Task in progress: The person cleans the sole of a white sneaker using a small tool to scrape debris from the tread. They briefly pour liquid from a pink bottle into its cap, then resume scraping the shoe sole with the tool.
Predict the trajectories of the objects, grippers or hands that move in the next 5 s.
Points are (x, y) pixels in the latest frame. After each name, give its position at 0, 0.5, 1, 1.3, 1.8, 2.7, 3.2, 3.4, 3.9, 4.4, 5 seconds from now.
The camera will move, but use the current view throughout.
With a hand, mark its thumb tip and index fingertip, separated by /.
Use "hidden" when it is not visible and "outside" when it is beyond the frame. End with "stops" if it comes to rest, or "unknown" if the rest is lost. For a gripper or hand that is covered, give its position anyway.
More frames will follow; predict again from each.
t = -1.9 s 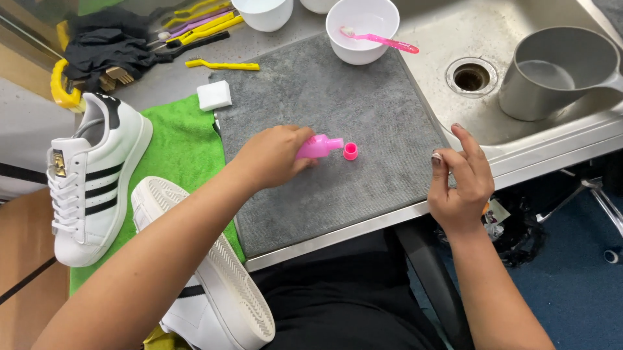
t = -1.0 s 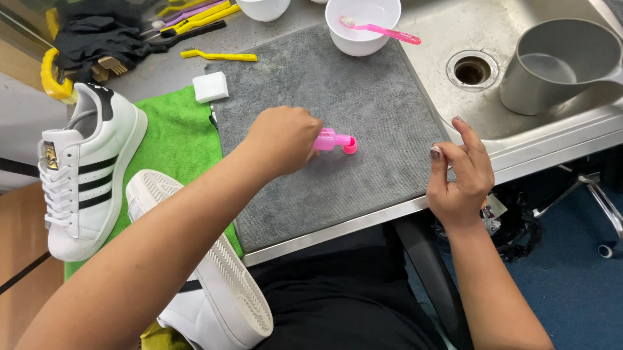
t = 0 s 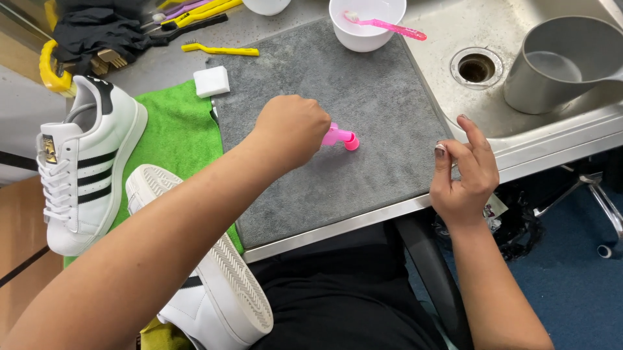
pink plastic bottle: (330, 134) (332, 135) (334, 134) (334, 135) (333, 135) (297, 72) (297, 72) (308, 54) (277, 55) stops
white sneaker with black stripes: (209, 262) (209, 262) (209, 262) (209, 262) (209, 262) (209, 262) (209, 262) (209, 262) (209, 262) (209, 262) (193, 261)
thin metal scraping tool: (440, 148) (441, 147) (439, 146) (439, 147) (439, 147) (387, 105) (378, 107) (406, 103) (394, 124) (371, 127) (371, 133)
left hand: (313, 137)/(305, 131) (309, 127)/(303, 134) (308, 123)/(303, 133) (308, 122)/(303, 133) (309, 131)/(306, 131) (312, 112)/(281, 72) (284, 48)/(253, 56) (328, 64)/(301, 66) (288, 70)/(274, 51) (254, 84)/(225, 44) (151, 163)/(152, 153)
right hand: (443, 145)/(440, 144) (444, 144)/(441, 144) (444, 145)/(441, 144) (444, 144)/(441, 143) (445, 144)/(441, 143) (360, 128)/(366, 138) (369, 126)/(372, 139) (387, 112)/(392, 121) (388, 125)/(387, 128) (363, 133)/(360, 134) (370, 134)/(356, 126)

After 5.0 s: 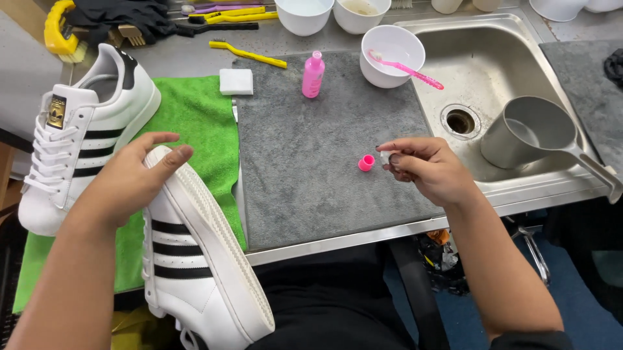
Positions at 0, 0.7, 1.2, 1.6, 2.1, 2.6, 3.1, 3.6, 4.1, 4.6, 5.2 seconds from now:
white sneaker with black stripes: (202, 257) (108, 343) outside outside (115, 349) (121, 339) (121, 338) (118, 336) (119, 333) (116, 339) (121, 334)
thin metal scraping tool: (394, 158) (311, 244) (201, 298) (189, 303) (187, 295) (188, 285) (189, 280) (199, 271) (179, 297) (168, 315) (190, 302)
left hand: (189, 148)/(178, 139) outside outside outside outside outside outside outside outside outside outside
right hand: (393, 159)/(381, 150) (304, 245)/(299, 240) (177, 315)/(164, 311) (156, 327)/(147, 315) (141, 307)/(139, 318) (142, 298)/(152, 314) (144, 295)/(150, 307) (151, 288)/(155, 295) (117, 336)/(134, 321) (122, 347)/(119, 342) (153, 324)/(149, 316)

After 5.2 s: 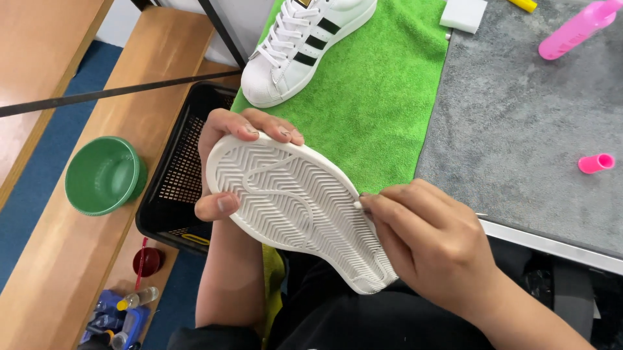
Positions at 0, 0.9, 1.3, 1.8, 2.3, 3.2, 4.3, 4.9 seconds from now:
thin metal scraping tool: (414, 210) (414, 216) (412, 216) (425, 190) (425, 202) (441, 192) (433, 195) (418, 181)
left hand: (235, 199)/(251, 141) (276, 211)/(290, 139) (279, 207)/(292, 137) (273, 208)/(283, 137) (266, 211)/(281, 143) (248, 207)/(265, 143) (267, 205)/(277, 134) (278, 189)/(281, 125)
right hand: (371, 212)/(367, 204) (350, 215)/(349, 207) (357, 207)/(352, 211) (374, 179)/(373, 199) (366, 200)/(356, 205) (387, 185)/(375, 181) (379, 185)/(378, 192) (369, 169)/(374, 190)

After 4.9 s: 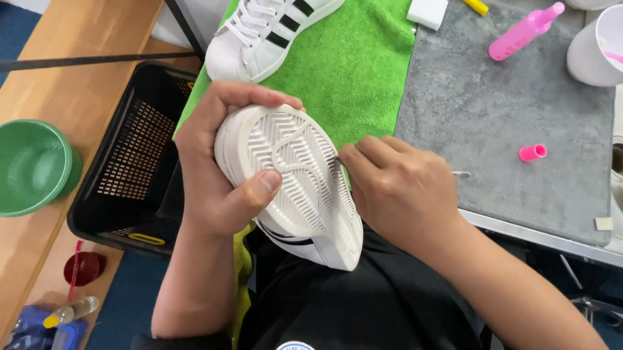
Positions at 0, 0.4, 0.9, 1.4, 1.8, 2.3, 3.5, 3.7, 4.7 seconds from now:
white sneaker with black stripes: (295, 183) (292, 181) (293, 181) (295, 181) (295, 183) (290, 181) (311, 181) stops
thin metal scraping tool: (402, 166) (392, 161) (395, 160) (389, 176) (388, 176) (397, 166) (394, 164) (389, 166) (384, 182)
left hand: (277, 172)/(274, 102) (272, 160)/(272, 96) (274, 167)/(276, 98) (278, 159)/(278, 96) (275, 163)/(275, 98) (270, 160)/(271, 97) (305, 165)/(303, 106) stops
right hand: (354, 154)/(359, 176) (347, 155)/(341, 160) (349, 157)/(346, 164) (340, 178)/(338, 183) (339, 178)/(346, 186) (363, 152)/(359, 155) (351, 158)/(360, 170) (349, 162)/(344, 166) (343, 179)/(337, 182)

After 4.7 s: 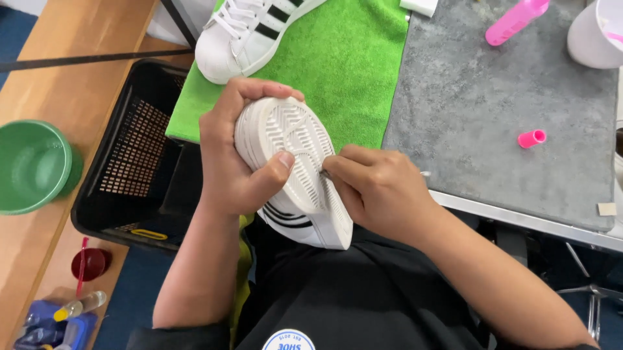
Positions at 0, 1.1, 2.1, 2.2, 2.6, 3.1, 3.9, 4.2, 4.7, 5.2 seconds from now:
white sneaker with black stripes: (297, 171) (298, 171) (298, 171) (297, 170) (295, 170) (295, 170) (292, 167) (292, 168) (291, 167) (252, 177)
thin metal scraping tool: (376, 173) (381, 161) (380, 159) (380, 159) (377, 158) (373, 173) (362, 181) (375, 170) (363, 180) (376, 169)
left hand: (287, 155)/(285, 98) (285, 157)/(280, 100) (286, 156)/(281, 97) (284, 156)/(280, 97) (283, 155)/(279, 98) (284, 153)/(279, 95) (284, 153)/(277, 95) (282, 156)/(275, 96) (281, 153)/(274, 95) (180, 159)/(186, 103)
right hand: (335, 171)/(329, 174) (345, 158)/(346, 164) (342, 151)/(342, 155) (341, 150)/(341, 156) (336, 159)/(335, 164) (331, 174)/(332, 178) (328, 174)/(325, 177) (334, 168)/(337, 174) (326, 171)/(331, 181) (361, 170)/(355, 162)

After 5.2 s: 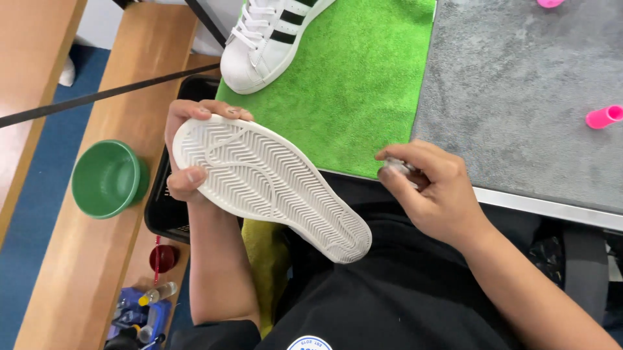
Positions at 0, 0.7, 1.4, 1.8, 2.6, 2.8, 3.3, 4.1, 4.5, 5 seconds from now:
white sneaker with black stripes: (270, 184) (265, 191) (266, 191) (266, 189) (282, 172) (284, 171) (276, 171) stops
thin metal scraping tool: (401, 167) (357, 196) (392, 194) (389, 191) (386, 164) (386, 165) (385, 165) (356, 164) stops
left hand: (202, 171)/(205, 120) (190, 178)/(188, 129) (189, 183)/(187, 136) (197, 188)/(197, 137) (247, 164)/(247, 110) (258, 160)/(257, 111) (258, 161)/(255, 112) (257, 158)/(254, 108) stops
right hand: (385, 169)/(378, 161) (352, 203)/(343, 191) (355, 197)/(348, 192) (351, 194)/(353, 194) (337, 161)/(342, 165) (351, 156)/(352, 172) (340, 161)/(344, 162) stops

